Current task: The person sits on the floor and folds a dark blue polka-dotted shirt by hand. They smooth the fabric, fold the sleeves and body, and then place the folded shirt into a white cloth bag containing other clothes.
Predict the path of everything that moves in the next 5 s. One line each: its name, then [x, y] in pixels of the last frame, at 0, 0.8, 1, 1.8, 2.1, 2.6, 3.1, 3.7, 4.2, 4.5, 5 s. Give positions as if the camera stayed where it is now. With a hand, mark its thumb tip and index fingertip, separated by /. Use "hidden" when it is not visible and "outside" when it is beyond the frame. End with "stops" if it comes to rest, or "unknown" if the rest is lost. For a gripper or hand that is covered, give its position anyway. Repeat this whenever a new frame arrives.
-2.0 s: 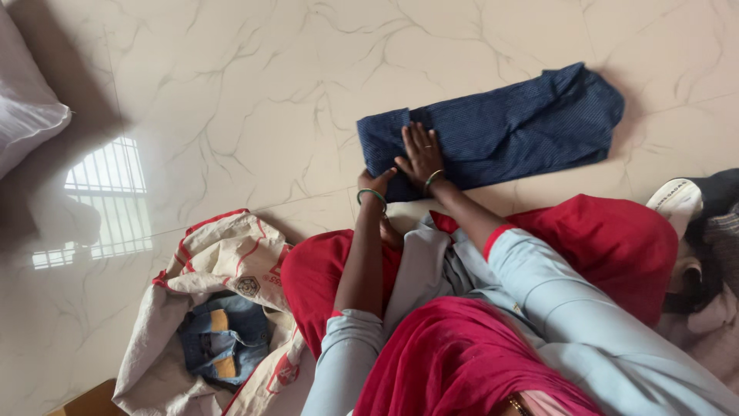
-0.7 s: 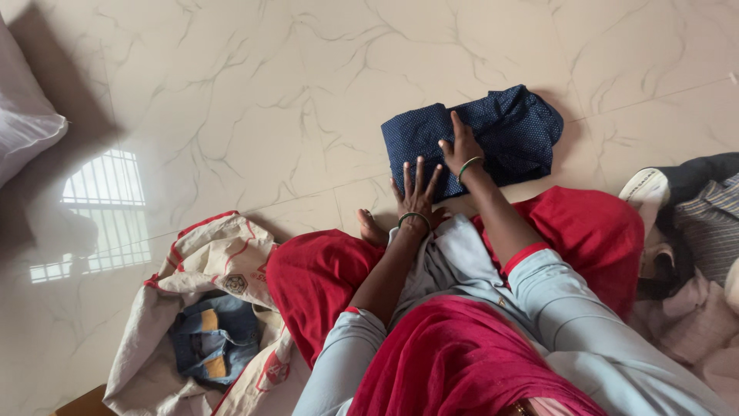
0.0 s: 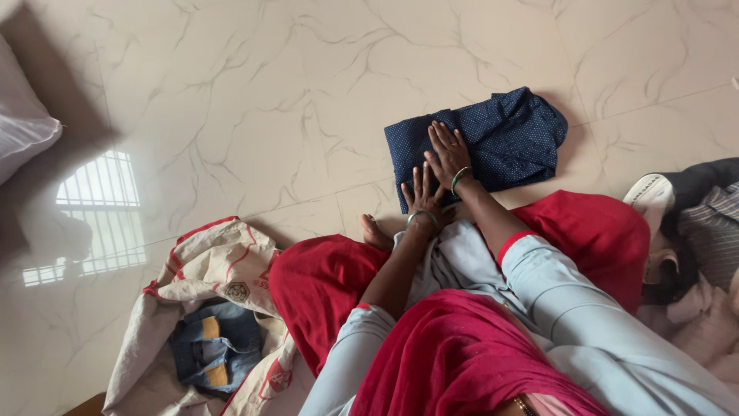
dark blue polka-dotted shirt: [478, 146] [456, 131] [445, 140] [431, 149] [406, 153] [396, 143] [390, 152] [391, 146] [393, 148] [401, 146] [393, 143]
left hand: [456, 212]/[445, 175] [440, 173]/[427, 139] [465, 192]/[465, 157] [405, 162]/[408, 154] [353, 148]/[350, 151] [382, 167]/[383, 170] [399, 174]/[385, 165] [393, 155]/[398, 155] [404, 155]/[389, 144] [402, 164]/[395, 155] [407, 144]/[388, 131]
right hand: [428, 151]/[433, 124] [460, 113]/[425, 120] [463, 109]/[463, 118] [493, 98]/[473, 106] [462, 112]/[462, 106] [441, 136]/[450, 129] [405, 166]/[416, 159] [408, 179]/[404, 155] [413, 190]/[405, 160] [410, 184]/[402, 153] [409, 189]/[397, 157]

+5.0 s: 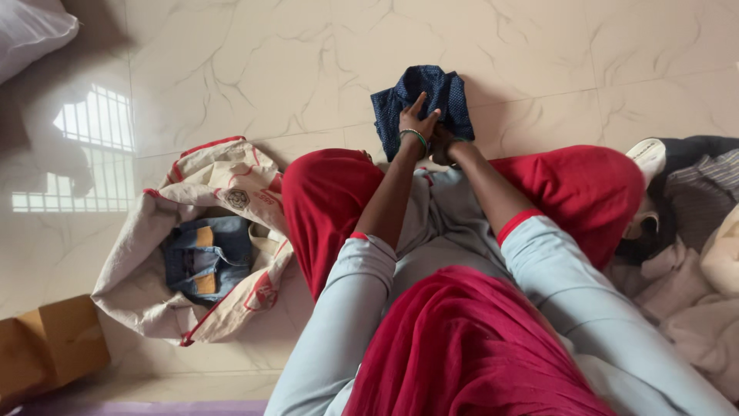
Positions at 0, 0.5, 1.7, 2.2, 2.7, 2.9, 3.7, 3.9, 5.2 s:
left hand: [437, 111]/[419, 93] [415, 121]/[406, 104] [459, 159]/[443, 122] [464, 161]/[432, 120] [463, 161]/[431, 118] [466, 164]/[431, 117] [417, 128]/[410, 112] [402, 116]/[383, 113] [429, 133]/[399, 110]
right hand: [430, 157]/[424, 122] [439, 171]/[430, 125] [454, 95]/[457, 86] [463, 97]/[462, 84] [460, 140]/[451, 126] [442, 132]/[438, 116] [452, 113]/[457, 83] [450, 124]/[454, 92] [437, 117]/[449, 84]

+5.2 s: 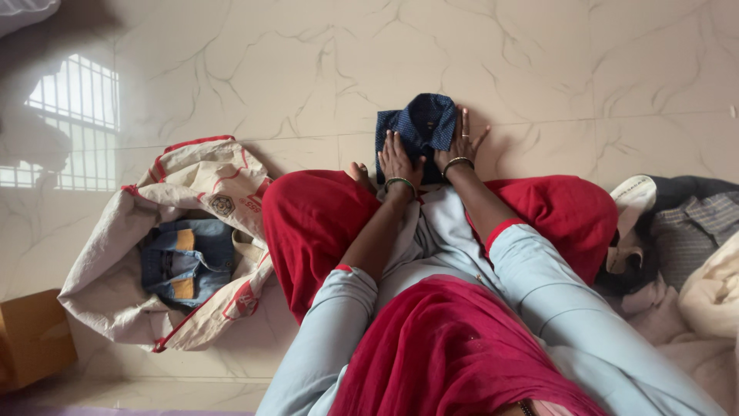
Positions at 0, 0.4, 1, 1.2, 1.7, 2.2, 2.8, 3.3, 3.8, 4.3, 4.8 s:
left hand: [423, 159]/[395, 132] [431, 166]/[397, 126] [431, 163]/[395, 129] [428, 156]/[397, 126] [420, 207]/[415, 172] [425, 200]/[424, 179] [426, 201]/[426, 179] [427, 205]/[427, 180] [417, 158]/[412, 141] [410, 141]/[412, 132] [413, 176]/[417, 154]
right hand: [432, 143]/[448, 110] [428, 151]/[441, 136] [439, 144]/[453, 112] [430, 175]/[437, 149] [426, 174]/[434, 144] [429, 175]/[430, 148] [423, 156]/[422, 155] [421, 166]/[427, 159] [425, 172]/[420, 157] [422, 174]/[420, 153] [422, 168]/[418, 134]

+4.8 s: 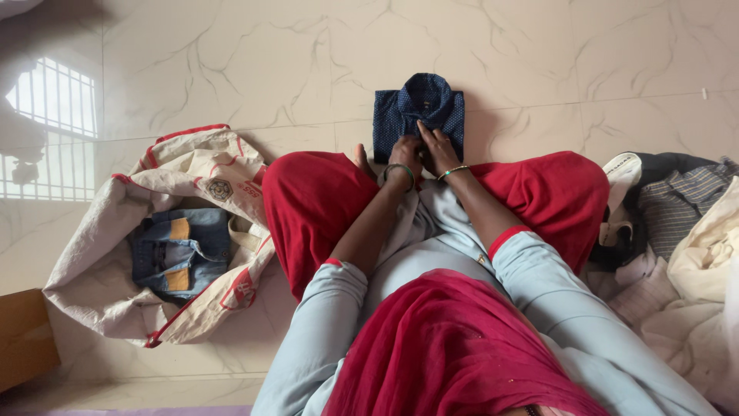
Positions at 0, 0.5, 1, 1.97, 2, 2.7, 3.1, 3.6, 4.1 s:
dark blue polka-dotted shirt: [419, 120] [417, 113] [416, 103] [421, 108] [422, 110] [418, 116] [425, 112] stops
left hand: [417, 160]/[421, 139] [420, 171]/[421, 131] [424, 158]/[426, 124] [426, 174]/[427, 131] [425, 173]/[428, 132] [422, 180]/[429, 136] [423, 169]/[421, 129] [419, 168]/[415, 127] [425, 161]/[412, 125]
right hand: [426, 152]/[421, 118] [432, 156]/[427, 132] [428, 138]/[431, 117] [436, 151]/[433, 125] [430, 157]/[425, 131] [433, 125]/[438, 101] [426, 132]/[437, 123] [421, 136]/[437, 116] [421, 133]/[437, 115]

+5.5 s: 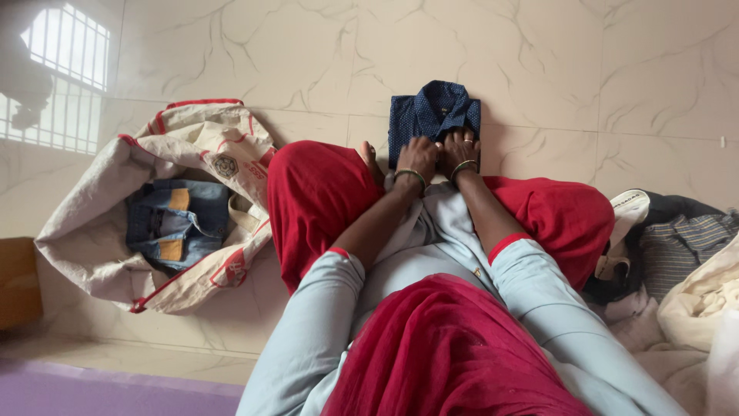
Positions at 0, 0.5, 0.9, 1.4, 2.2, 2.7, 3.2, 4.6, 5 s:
dark blue polka-dotted shirt: [434, 125] [436, 117] [432, 120] [435, 123] [447, 133] [456, 156] [358, 234] outside outside
white cloth bag with red trim: [164, 208] [164, 208] [164, 208] [164, 208] [164, 208] [164, 208] [164, 208] [164, 208] [120, 258]
left hand: [428, 161]/[430, 141] [429, 177]/[439, 140] [433, 184]/[439, 140] [434, 172]/[435, 138] [418, 141]/[390, 128] [428, 144]/[413, 148] [310, 211]/[331, 191] [107, 328]/[125, 278] [26, 391]/[43, 344]
right hand: [437, 146]/[450, 130] [440, 144]/[451, 130] [462, 131]/[477, 94] [439, 173]/[448, 145] [476, 136]/[508, 135] [478, 149]/[481, 144] [437, 184]/[415, 171] [198, 192]/[189, 181] [144, 197]/[136, 182]

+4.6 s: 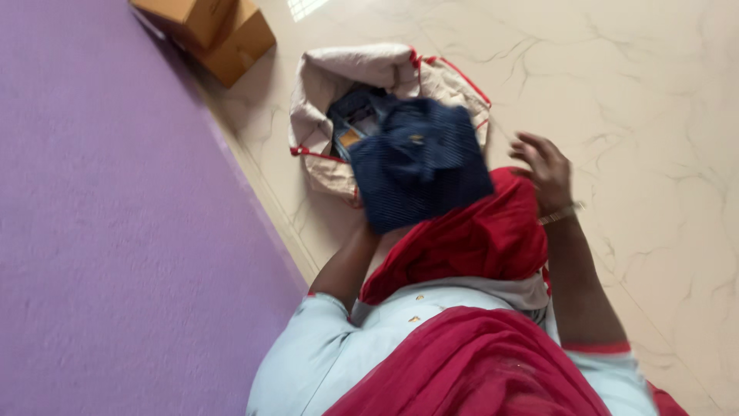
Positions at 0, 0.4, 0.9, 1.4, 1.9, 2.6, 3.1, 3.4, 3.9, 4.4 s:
dark blue polka-dotted shirt: [420, 164] [313, 127] [352, 118] [421, 95] [427, 88] stops
white cloth bag with red trim: [381, 116] [392, 131] [378, 105] [386, 106] [382, 101] [386, 105] [393, 108] [392, 119] [401, 115] [373, 104]
left hand: [383, 157]/[412, 141] [296, 135]/[315, 119] [330, 121]/[345, 111] [410, 84]/[410, 82] [425, 84]/[421, 82] [433, 170]/[413, 135] [417, 130]/[416, 124] [415, 201]/[414, 202] [421, 163]/[405, 141] [428, 188]/[421, 175]
right hand: [529, 147]/[521, 135] [419, 104]/[422, 91] [462, 72]/[451, 33] [475, 82]/[461, 44] [486, 67]/[470, 35] [488, 76]/[474, 42] [494, 88]/[482, 54] [477, 93]/[486, 59] [453, 128]/[456, 117] [424, 143]/[421, 156]

